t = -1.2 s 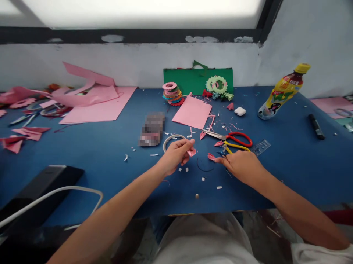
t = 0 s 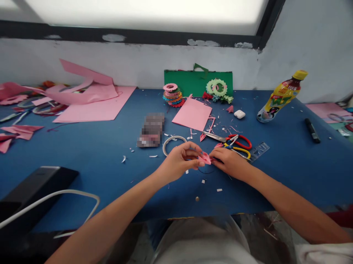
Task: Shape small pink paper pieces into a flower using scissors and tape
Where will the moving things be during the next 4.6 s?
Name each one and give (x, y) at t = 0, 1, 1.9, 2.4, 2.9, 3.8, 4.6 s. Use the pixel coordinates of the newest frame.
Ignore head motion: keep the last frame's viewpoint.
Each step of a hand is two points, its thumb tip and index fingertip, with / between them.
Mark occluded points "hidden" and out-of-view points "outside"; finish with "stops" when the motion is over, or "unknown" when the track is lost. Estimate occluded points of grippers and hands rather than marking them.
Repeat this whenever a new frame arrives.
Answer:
left hand: (206, 162)/(200, 153) (208, 164)/(208, 151) (210, 164)/(211, 153) (208, 166)/(214, 158) (204, 164)/(212, 157) (210, 164)/(210, 158) (203, 167)/(214, 162)
right hand: (213, 160)/(207, 159) (214, 164)/(213, 160) (213, 163)/(214, 160) (211, 163)/(213, 161) (209, 161)/(210, 159) (209, 166)/(211, 153) (210, 164)/(213, 154)

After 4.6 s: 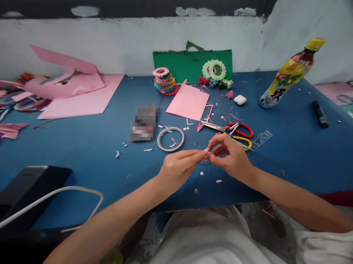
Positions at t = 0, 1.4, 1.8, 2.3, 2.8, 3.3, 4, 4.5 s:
pink folded paper flower: (207, 154) (198, 158) (198, 158) (198, 158) (198, 158) (198, 158) (197, 130) (207, 143)
red and yellow scissors: (226, 130) (226, 130) (226, 130) (226, 130) (225, 129) (229, 120) (227, 124) (224, 123)
thin white tape roll: (170, 139) (170, 139) (171, 138) (180, 137) (180, 135) (185, 144) (184, 136) (192, 143)
metal drawing compass: (233, 131) (233, 130) (230, 132) (246, 110) (245, 113) stops
left hand: (199, 160)/(211, 153) (189, 145)/(197, 138) (177, 148)/(188, 145) (179, 144)/(185, 143) (180, 137)/(179, 135) (190, 159)/(194, 153) (187, 142)/(193, 135) (194, 151)/(200, 147)
right hand: (207, 156)/(210, 145) (237, 133)/(237, 125) (233, 131)/(228, 125) (248, 117)/(255, 120) (230, 139)/(237, 133) (227, 136)/(233, 120) (219, 136)/(225, 131) (208, 144)/(217, 136)

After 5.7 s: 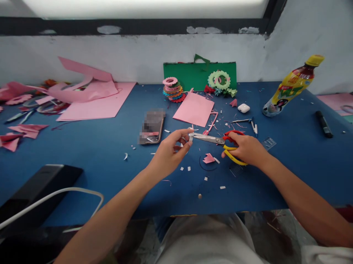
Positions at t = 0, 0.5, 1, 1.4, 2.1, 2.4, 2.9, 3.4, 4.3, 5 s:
red and yellow scissors: (222, 142) (221, 142) (222, 142) (229, 132) (231, 133) stops
thin white tape roll: (186, 140) (188, 146) (190, 148) (184, 144) (181, 141) stops
left hand: (191, 143)/(194, 132) (193, 144)/(196, 135) (196, 150)/(198, 138) (193, 148)/(196, 142) (194, 142)/(190, 127) (205, 156)/(206, 142) (209, 157)/(208, 142) (212, 162)/(212, 154) (213, 156)/(215, 156) (214, 160)/(214, 154)
right hand: (224, 150)/(226, 139) (222, 151)/(225, 139) (222, 150)/(226, 139) (228, 139)/(234, 137) (235, 140)/(238, 132) (222, 148)/(221, 139) (218, 152)/(216, 152) (217, 154)/(212, 141) (219, 159)/(211, 147) (218, 160)/(211, 145)

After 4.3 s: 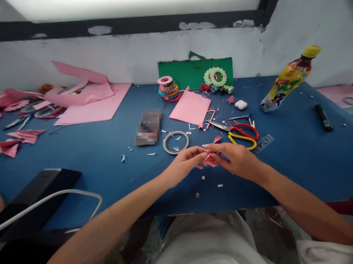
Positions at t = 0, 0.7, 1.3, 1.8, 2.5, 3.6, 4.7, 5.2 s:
pink folded paper flower: (210, 159) (208, 157) (206, 153) (206, 154) (206, 155) (203, 152) stops
left hand: (208, 155)/(212, 154) (210, 159)/(210, 153) (210, 159)/(210, 150) (211, 159)/(209, 150) (210, 159)/(210, 149) (207, 155)/(208, 146) stops
right hand: (215, 157)/(206, 146) (214, 159)/(205, 143) (213, 154)/(212, 155) (213, 155)/(211, 154) (212, 155)/(211, 154) (212, 158)/(207, 149) (210, 160)/(206, 145) (211, 155)/(211, 134)

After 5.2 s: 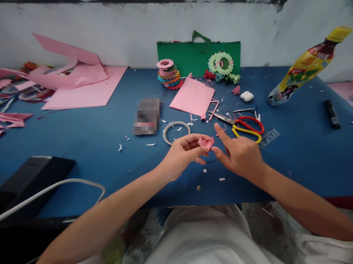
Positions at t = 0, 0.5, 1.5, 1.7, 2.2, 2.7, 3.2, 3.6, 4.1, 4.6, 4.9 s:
pink folded paper flower: (206, 144) (200, 148) (188, 151) (186, 154) (187, 159) (189, 167) (190, 164) (183, 167) stops
red and yellow scissors: (234, 122) (234, 122) (230, 143) (230, 141) (233, 144) (234, 147) (238, 153) (238, 146) stops
left hand: (209, 148)/(210, 139) (203, 143)/(205, 145) (190, 151)/(188, 148) (188, 151)/(185, 150) (191, 159)/(188, 160) (196, 172)/(193, 171) (192, 167)/(191, 172) (191, 166)/(189, 170) (191, 166)/(189, 171) (191, 165)/(188, 170) (190, 163)/(187, 168)
right hand: (215, 149)/(216, 126) (243, 131)/(247, 124) (228, 144)/(241, 136) (229, 142)/(241, 135) (231, 141)/(243, 136) (232, 142)/(241, 139) (233, 147)/(245, 142) (235, 142)/(248, 137) (235, 141)/(251, 139) stops

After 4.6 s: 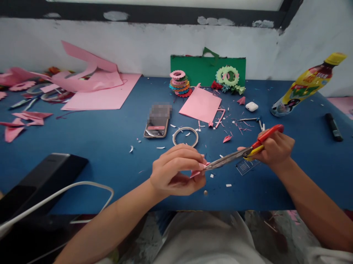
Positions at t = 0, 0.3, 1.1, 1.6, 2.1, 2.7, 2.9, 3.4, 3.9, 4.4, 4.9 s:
pink folded paper flower: (200, 168) (200, 168) (200, 165) (201, 164) (204, 160) (207, 156) (208, 156) (210, 157) (206, 162) (204, 165) (205, 167)
red and yellow scissors: (247, 152) (247, 152) (249, 150) (252, 148) (254, 148) (260, 145) (262, 145) (265, 146) (264, 147) stops
left hand: (207, 168)/(206, 171) (206, 166)/(205, 169) (206, 166)/(204, 165) (207, 165)/(202, 164) unknown
right hand: (242, 149)/(258, 146) (242, 147)/(258, 145) (245, 143)/(264, 147) (248, 142)/(265, 144) (252, 141)/(269, 143) (257, 137)/(277, 144) (258, 136)/(278, 144) (260, 137)/(278, 142) (257, 138)/(276, 138) (254, 140)/(272, 140) (255, 143)/(272, 139)

